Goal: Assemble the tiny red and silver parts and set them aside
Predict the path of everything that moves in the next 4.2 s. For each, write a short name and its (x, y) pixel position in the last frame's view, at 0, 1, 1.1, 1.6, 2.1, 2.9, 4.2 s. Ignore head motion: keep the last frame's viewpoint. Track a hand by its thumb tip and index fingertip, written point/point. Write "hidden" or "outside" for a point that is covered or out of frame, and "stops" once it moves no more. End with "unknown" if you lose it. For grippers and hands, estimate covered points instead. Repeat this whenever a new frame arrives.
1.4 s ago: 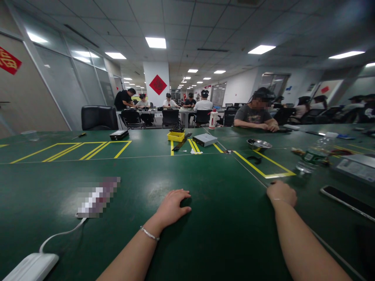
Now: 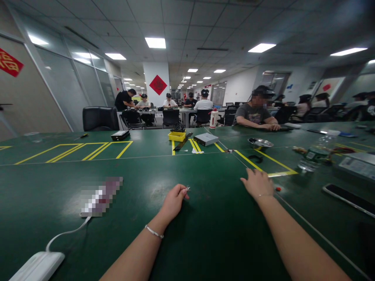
tiny red cap: (278, 189) hidden hidden (196, 190) stops
left hand: (185, 190)/(187, 195) (183, 187)/(187, 197) (184, 188)/(188, 196) (189, 193)/(190, 192) stops
right hand: (243, 177)/(247, 170) (233, 176)/(231, 175) (215, 178)/(214, 177) (198, 189)/(196, 189) (198, 187)/(196, 190) (195, 190)/(194, 192) (200, 190)/(198, 187)

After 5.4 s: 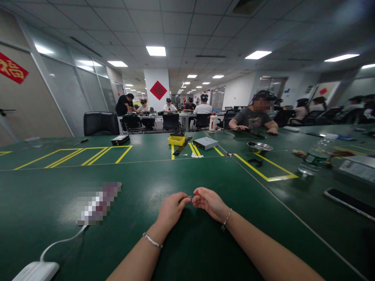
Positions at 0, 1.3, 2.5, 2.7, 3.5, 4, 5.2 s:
left hand: (189, 199)/(190, 201) (193, 205)/(188, 211) (194, 207)/(189, 212) (193, 206)/(189, 210) (192, 206)/(189, 211) (189, 201)/(188, 205) (186, 200)/(184, 198)
right hand: (200, 190)/(196, 193) (193, 196)/(192, 199) (194, 195)/(193, 199) stops

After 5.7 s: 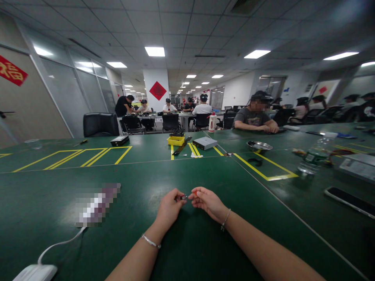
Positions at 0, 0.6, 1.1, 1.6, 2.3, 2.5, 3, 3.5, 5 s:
small red and silver part: (185, 197) (186, 196) (188, 198) (188, 199) (187, 198) (208, 185) (282, 193) hidden hidden
left hand: (184, 201)/(184, 199) (187, 200)/(187, 199) (187, 201)/(186, 200) (188, 202)/(188, 203) (188, 202)/(187, 201) (189, 203)/(187, 193) (186, 203)/(186, 200) (187, 203)/(187, 198) (188, 208)/(190, 199)
right hand: (197, 193)/(194, 193) (195, 197)/(194, 194) (194, 198)/(193, 195) (191, 198)/(190, 197) (189, 198)/(187, 195) (208, 182)/(206, 180) (285, 190)/(285, 190) (276, 178)/(277, 175) unknown

